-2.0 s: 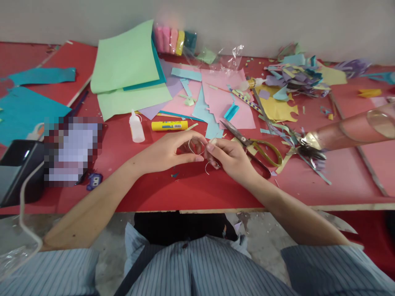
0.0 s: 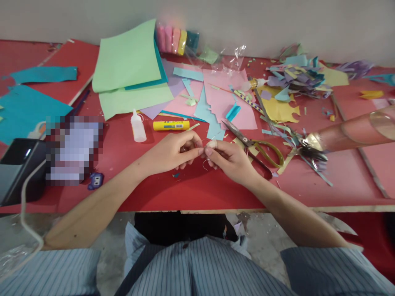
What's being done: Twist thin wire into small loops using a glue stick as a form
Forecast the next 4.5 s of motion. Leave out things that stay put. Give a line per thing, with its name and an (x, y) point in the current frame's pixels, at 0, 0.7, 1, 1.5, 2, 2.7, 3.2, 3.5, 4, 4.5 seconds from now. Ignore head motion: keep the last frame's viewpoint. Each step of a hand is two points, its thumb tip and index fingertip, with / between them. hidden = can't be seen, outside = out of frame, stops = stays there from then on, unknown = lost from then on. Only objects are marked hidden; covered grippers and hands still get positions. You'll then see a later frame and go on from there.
thin silver wire: (204, 156) (204, 155) (204, 156) (203, 158) (204, 157) (203, 164) (206, 159) (206, 158) (209, 156) (208, 164)
left hand: (204, 151)/(199, 152) (206, 166)/(204, 154) (206, 168)/(202, 158) (205, 170)/(200, 159) (203, 148)/(200, 156) (200, 158)/(195, 165) (209, 157)/(204, 150) (206, 155)/(203, 152) (203, 156)/(203, 159) (208, 168)/(205, 167)
right hand: (205, 150)/(207, 161) (203, 148)/(208, 160) (202, 150)/(211, 162) (203, 154)/(211, 164) (202, 153)/(210, 167) (199, 166)/(207, 175) (206, 151)/(211, 165) (205, 150)/(211, 165) (206, 151)/(213, 166) (209, 163)/(216, 172)

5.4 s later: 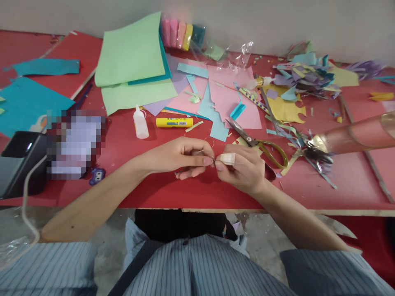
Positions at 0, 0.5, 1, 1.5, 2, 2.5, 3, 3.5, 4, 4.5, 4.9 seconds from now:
thin silver wire: (214, 161) (214, 159) (215, 154) (212, 156) (213, 156) (214, 152) (210, 157) (213, 151) (214, 152) (211, 153) (211, 149)
left hand: (218, 162)/(210, 167) (213, 161)/(209, 166) (207, 154)/(208, 157) (213, 157)/(208, 157) (211, 158)/(209, 158) (211, 157)/(210, 153) (216, 162)/(208, 164) (206, 151)/(206, 156) (219, 149)/(210, 152) (209, 151)/(206, 153) (211, 143)/(206, 146)
right hand: (214, 160)/(217, 170) (214, 155)/(217, 171) (212, 151)/(217, 167) (213, 154)/(217, 164) (212, 152)/(216, 168) (213, 149)/(220, 165) (211, 157)/(218, 169) (213, 149)/(218, 165) (216, 151)/(222, 165) (213, 147)/(215, 167) (212, 151)/(212, 150)

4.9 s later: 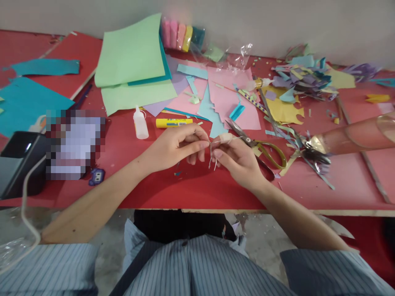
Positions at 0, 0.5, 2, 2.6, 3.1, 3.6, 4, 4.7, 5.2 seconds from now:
thin silver wire: (210, 150) (204, 139) (207, 150) (209, 148) (207, 157) (194, 142) (201, 136) (194, 133) (195, 134)
left hand: (211, 143)/(206, 146) (202, 134)/(197, 138) (208, 148)/(204, 153) (213, 151)/(205, 154) (210, 163)/(201, 166) (201, 135)/(194, 138) (197, 140)/(205, 137) (199, 127)/(189, 141) (200, 127)/(194, 142)
right hand: (212, 152)/(212, 150) (206, 153)/(211, 145) (209, 151)/(207, 151) (210, 148)/(210, 148) (207, 158)/(211, 160) (212, 142)/(209, 139) (215, 144)/(212, 148) (214, 142)/(201, 140) (216, 145)/(211, 146)

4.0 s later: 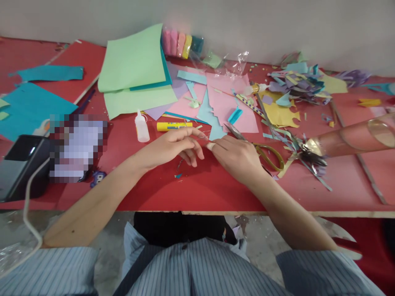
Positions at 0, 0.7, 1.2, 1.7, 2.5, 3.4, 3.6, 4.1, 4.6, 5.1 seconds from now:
thin silver wire: (201, 139) (194, 137) (195, 138) (201, 142) (204, 147) (204, 145) (205, 144) (203, 144) stops
left hand: (197, 143)/(205, 140) (199, 131)/(190, 144) (200, 131)/(194, 145) (201, 136)/(197, 147) (204, 146)/(200, 156) (206, 147)/(199, 148) (206, 144)/(198, 144) (204, 141)/(196, 149) (201, 134)/(196, 144) (205, 144)/(196, 142)
right hand: (215, 147)/(211, 151) (214, 145)/(201, 143) (215, 148)/(210, 149) (213, 145)/(210, 147) (209, 139)/(209, 137) (207, 142)/(210, 144) (208, 142)/(210, 144) (215, 131)/(214, 129) (206, 147)/(207, 144) (204, 150)/(204, 144)

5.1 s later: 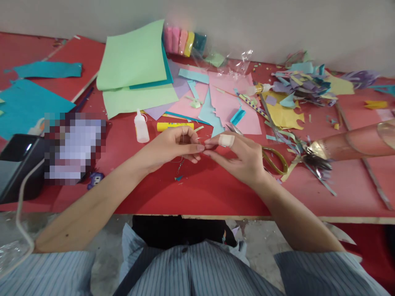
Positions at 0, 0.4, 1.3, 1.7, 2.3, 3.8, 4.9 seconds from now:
thin silver wire: (202, 146) (199, 144) (198, 143) (199, 142) (200, 147) (205, 147) (207, 156)
left hand: (207, 146)/(197, 144) (202, 148)/(198, 141) (195, 139)/(203, 136) (193, 146)/(202, 137) (192, 142)/(201, 123) (200, 146)/(199, 148) (207, 159)/(203, 163)
right hand: (206, 152)/(206, 146) (207, 150)/(204, 140) (203, 144)/(208, 144) (209, 145)/(203, 140) (205, 143)/(206, 147) (203, 149)/(206, 157) (208, 145)/(213, 154)

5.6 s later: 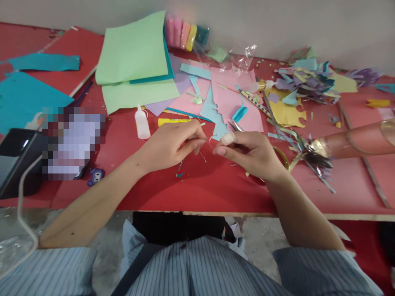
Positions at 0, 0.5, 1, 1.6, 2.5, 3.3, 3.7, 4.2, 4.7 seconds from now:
thin silver wire: (207, 146) (207, 146) (208, 141) (209, 149) (211, 143) (211, 152) (211, 145) (211, 151) (212, 148)
left hand: (202, 141)/(199, 145) (200, 141)/(199, 143) (199, 139)/(200, 142) (210, 145)/(213, 146) (208, 142)/(208, 146) (211, 150)/(204, 160) (212, 142)/(205, 152) (212, 148)/(204, 157) (211, 144)/(206, 153)
right hand: (213, 151)/(221, 157) (212, 154)/(210, 155) (213, 151)/(211, 153) (212, 157)/(212, 158) (207, 148)/(210, 152) (218, 150)/(219, 158) (219, 148)/(221, 158) (220, 156)/(216, 160) (218, 153)/(217, 159)

